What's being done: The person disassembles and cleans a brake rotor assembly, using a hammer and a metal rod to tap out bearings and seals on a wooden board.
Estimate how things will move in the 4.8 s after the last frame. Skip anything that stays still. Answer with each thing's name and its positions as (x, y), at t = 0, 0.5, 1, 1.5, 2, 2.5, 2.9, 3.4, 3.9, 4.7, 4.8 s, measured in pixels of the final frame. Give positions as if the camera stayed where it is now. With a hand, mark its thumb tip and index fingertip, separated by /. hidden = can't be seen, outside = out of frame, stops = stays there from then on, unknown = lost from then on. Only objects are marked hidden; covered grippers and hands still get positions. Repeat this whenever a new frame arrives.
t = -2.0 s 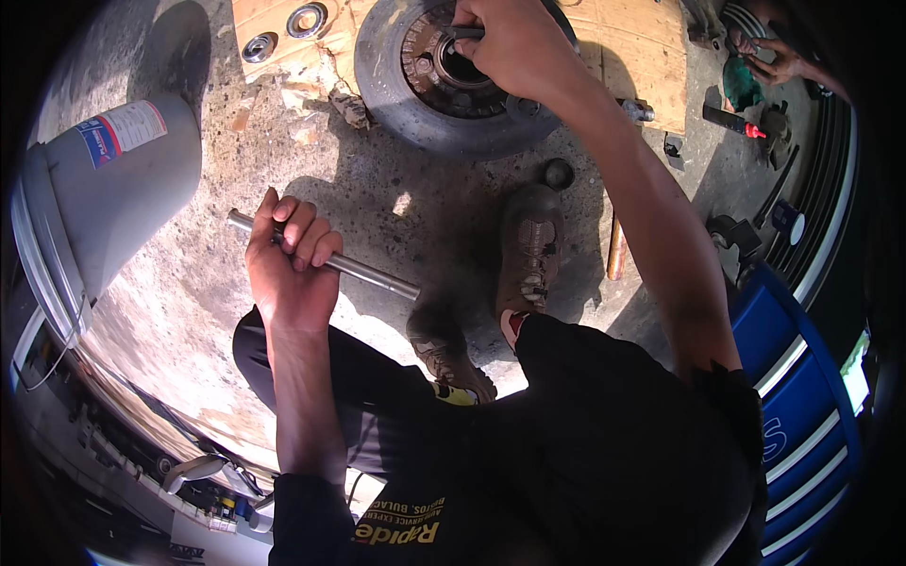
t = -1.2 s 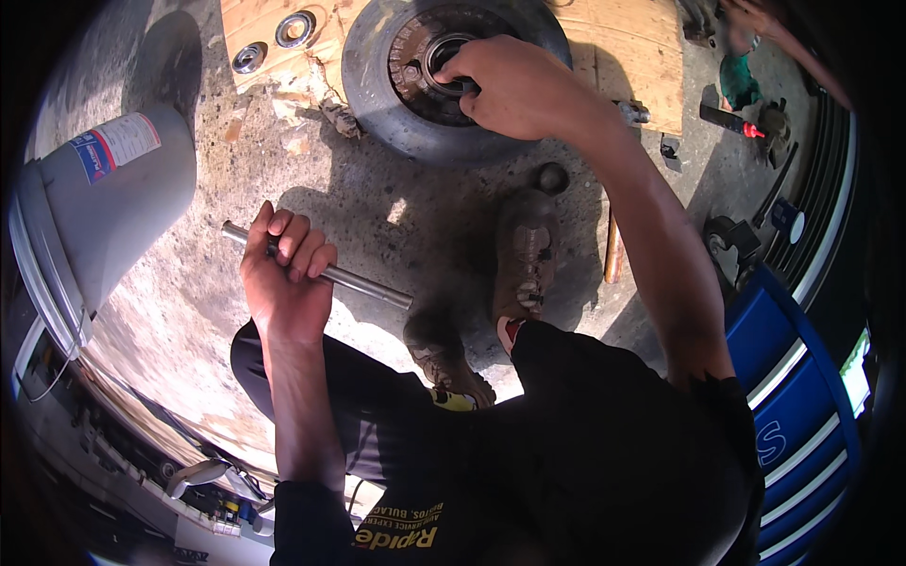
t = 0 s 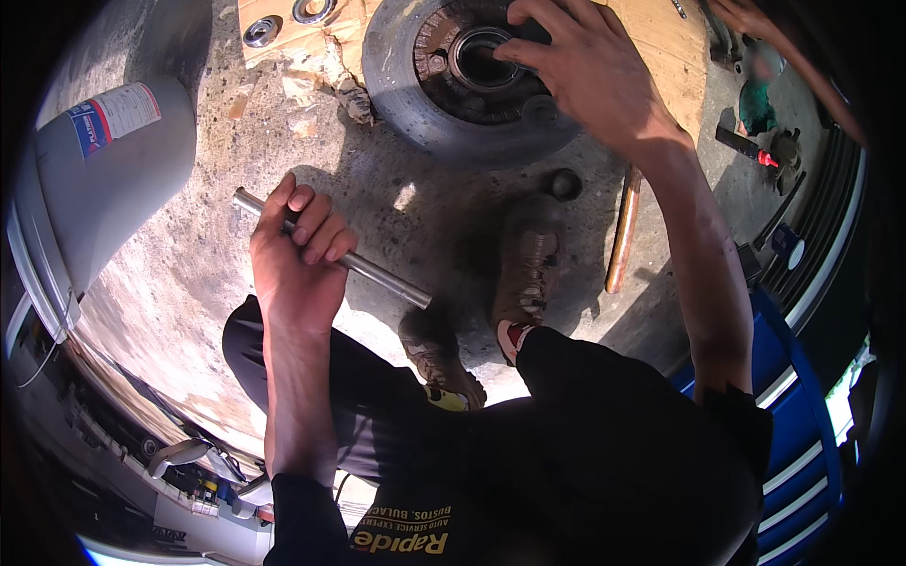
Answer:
steel rod: (333, 249) (328, 254) (317, 265) (317, 245) (256, 292) (112, 377) (116, 380) (108, 334) (112, 335) (110, 365) (111, 357)
dark sandpaper piece: (527, 31) (500, 38) (668, 87) (668, 108) (667, 128) stops
left hand: (287, 180)/(293, 207) (279, 185)/(287, 212) (269, 198)/(275, 226) (300, 181)/(323, 201) (186, 234)/(206, 256) unknown
right hand: (559, 67)/(522, 42) (513, 73)/(494, 59) (667, 94)/(669, 76) (653, 86)/(650, 79) (568, 103)/(550, 66) (537, 88)/(509, 53) (512, 91)/(498, 64) (498, 99)/(480, 59) (493, 97)/(485, 70) (491, 68)/(491, 80) (493, 69)/(494, 78)

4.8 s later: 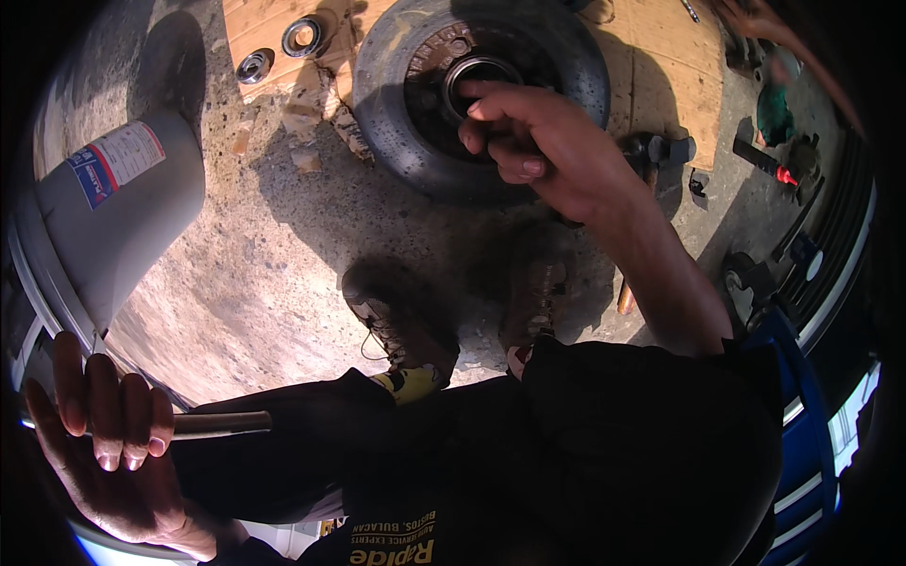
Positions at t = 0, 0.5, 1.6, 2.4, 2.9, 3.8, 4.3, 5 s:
brake rotor with hub: (481, 85) (481, 85) (481, 85) (466, 147) (461, 133) (446, 85) (371, 133) (325, 131)
steel rod: (147, 426) (143, 416) (344, 161) (320, 198) (309, 156) (272, 161) (251, 142) (157, 124)
left hand: (37, 371)/(79, 419) (69, 346)/(106, 387) (347, 87)/(363, 124) (353, 146)/(352, 172) (347, 137)/(339, 167) outside/(326, 12) outside/(336, 35) (209, 85)/(211, 83)
right hand: (488, 109)/(488, 119) (524, 106)/(497, 89) outside (508, 97)/(535, 82) (512, 84)/(537, 74) outside/(541, 4) (379, 184)/(387, 145) (502, 273)/(480, 256)

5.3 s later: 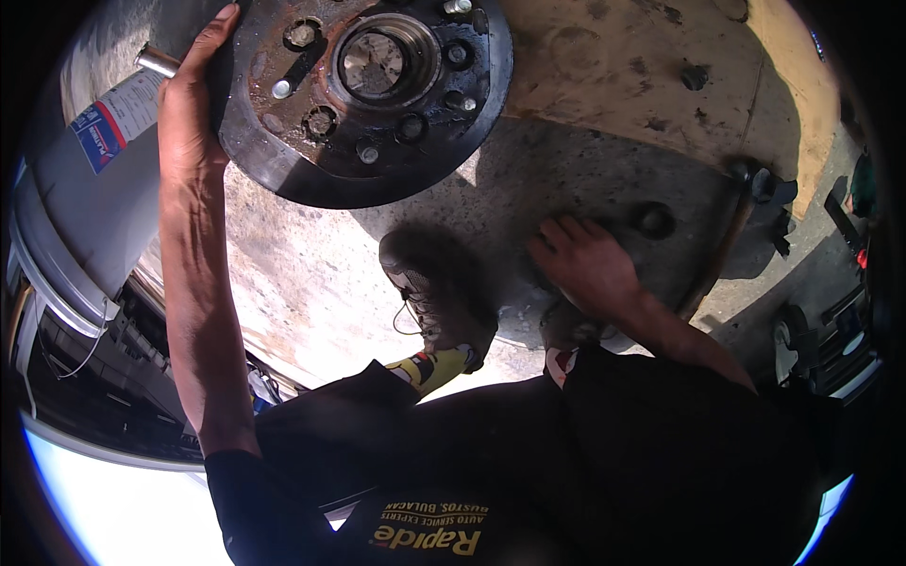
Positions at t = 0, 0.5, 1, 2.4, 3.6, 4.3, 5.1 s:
brake rotor with hub: (365, 74) (355, 64) (360, 72) (358, 70) (362, 77) (368, 34) (679, 96)
steel rod: (164, 64) (160, 40) (165, 45) (160, 44) (165, 59) (130, 43) hidden
left hand: (211, 20)/(229, 12) (204, 14)/(226, 1) (221, 4)/outside (218, 3)/(239, 3) (218, 21)/(234, 15) outside unknown
right hand: (560, 265)/(545, 244) (565, 260)/(544, 229) (571, 249)/(566, 226) (560, 168)/(551, 144) (535, 227)/(506, 183) (535, 243)/(532, 223) (618, 171)/(758, 62)

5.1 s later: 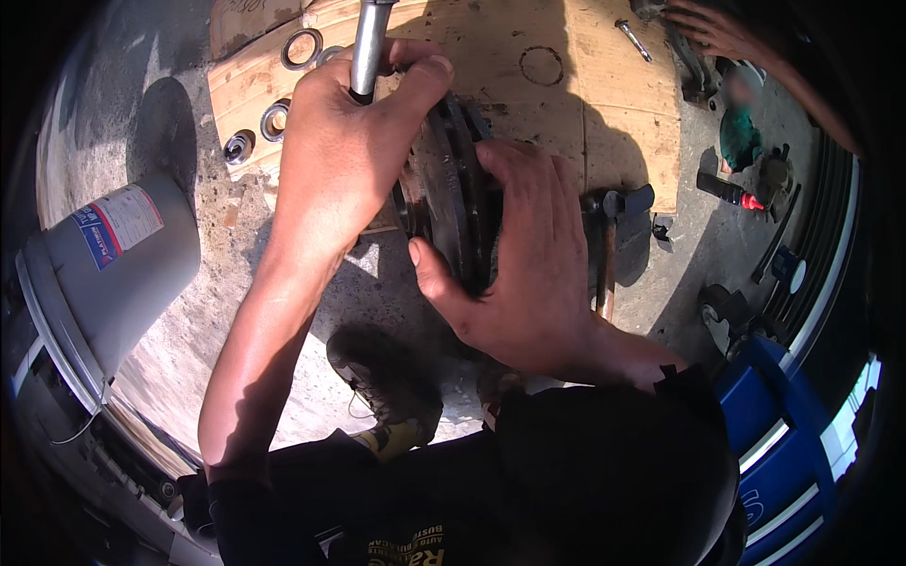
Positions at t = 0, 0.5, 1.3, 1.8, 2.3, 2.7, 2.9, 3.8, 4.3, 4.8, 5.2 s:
brake rotor with hub: (450, 191) (422, 156) (430, 139) (416, 147) stops
steel rod: (367, 64) (279, 108) (296, 208) (146, 219) (440, 302) (351, 268) (333, 259) (286, 296) (335, 243) (381, 248) (352, 235)
wooden-handled hammer: (609, 266) (609, 266) (609, 266) (609, 266) (602, 295) (664, 284) (725, 305) (673, 351) (726, 399) (734, 421) (685, 374)
left hand: (435, 73)/(426, 70) (345, 74)/(331, 77) (319, 129)/(317, 146) (190, 84)/(247, 153) (630, 198)/(573, 230) (569, 103)/(540, 129) (538, 90)/(508, 80) (484, 76)/(491, 80) (538, 91)/(515, 109) (558, 91)/(564, 111) (538, 75)/(521, 75)
right hand: (423, 249)/(485, 143) (455, 73)/(432, 40) (526, 173)/(533, 140) (623, 149)/(642, 134) (601, 284)/(620, 281) (654, 290)/(652, 299) (699, 316)/(698, 299) (676, 373)/(694, 332) (727, 368)/(717, 344) (743, 398)/(736, 359) (723, 381)/(730, 345)

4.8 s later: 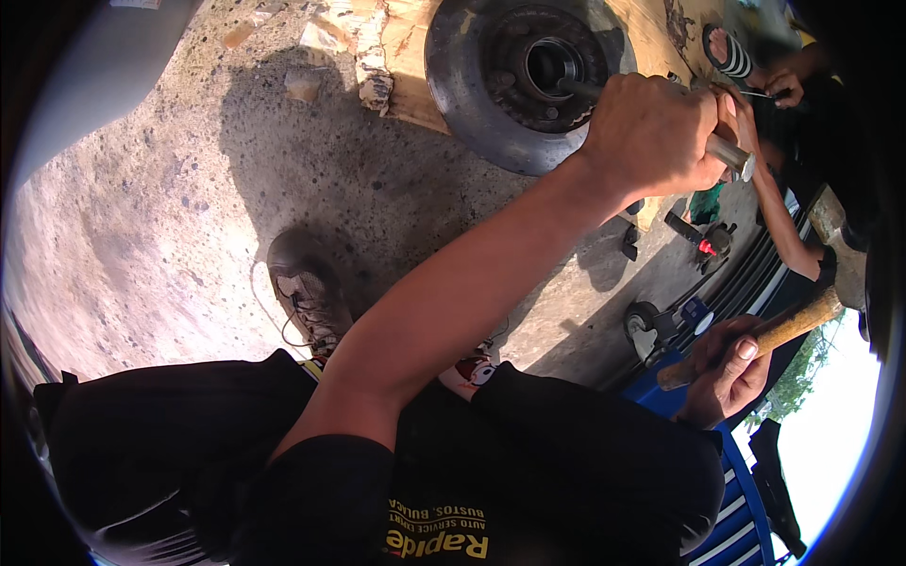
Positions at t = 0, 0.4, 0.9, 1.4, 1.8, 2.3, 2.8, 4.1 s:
brake rotor with hub: (535, 71) (535, 71) (535, 71) (535, 71) (535, 71) (546, 66) (506, 112) (558, 162)
steel rod: (657, 125) (657, 99) (653, 94) (678, 145) (592, 257) (608, 286) stops
wooden-handled hammer: (781, 328) (784, 280) (831, 346) (776, 293) (617, 272) (644, 291) stops
left hand: (715, 118)/(703, 128) (711, 103)/(695, 92) (712, 98)/(690, 90) (731, 160)/(714, 150) (631, 220)/(609, 224) outside (361, 22)/(395, 40) (442, 78)/(426, 113)
right hand: (752, 343)/(734, 327) (757, 319)/(741, 310) (824, 354)/(801, 330) (741, 289)/(720, 291) (602, 288)/(613, 284) (639, 44)/(620, 53) (632, 81)/(611, 94) (659, 200)/(678, 146)

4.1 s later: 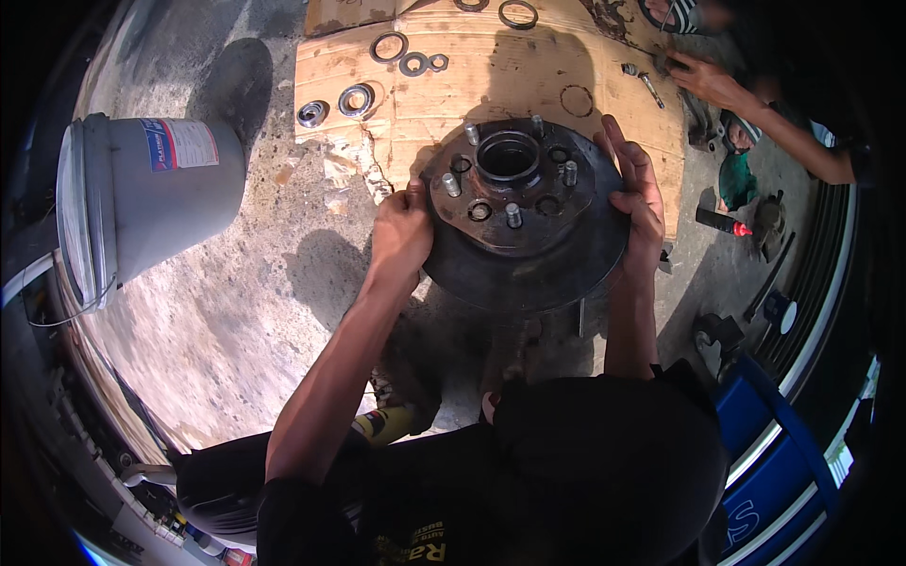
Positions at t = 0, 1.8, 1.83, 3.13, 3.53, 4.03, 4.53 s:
brake rotor with hub: (521, 209) (481, 149) stops
steel rod: (582, 314) (582, 314) (582, 314) (582, 314) (582, 314) (580, 279) (578, 279)
shiny bearing race ring: (357, 99) (389, 96) (423, 104) (487, 137) stops
left hand: (412, 179)/(421, 205) (379, 101)/(368, 99) (404, 109)/(395, 109) (463, 164)/(474, 147) (456, 165)/(472, 147) (478, 152)/(492, 121) (480, 150)/(490, 120)
right hand: (616, 204)/(613, 142) (512, 243)/(507, 232) (516, 226)/(511, 215) (506, 160)/(502, 149) (546, 178)/(542, 162) (574, 287)/(587, 282) (569, 293)/(570, 257)

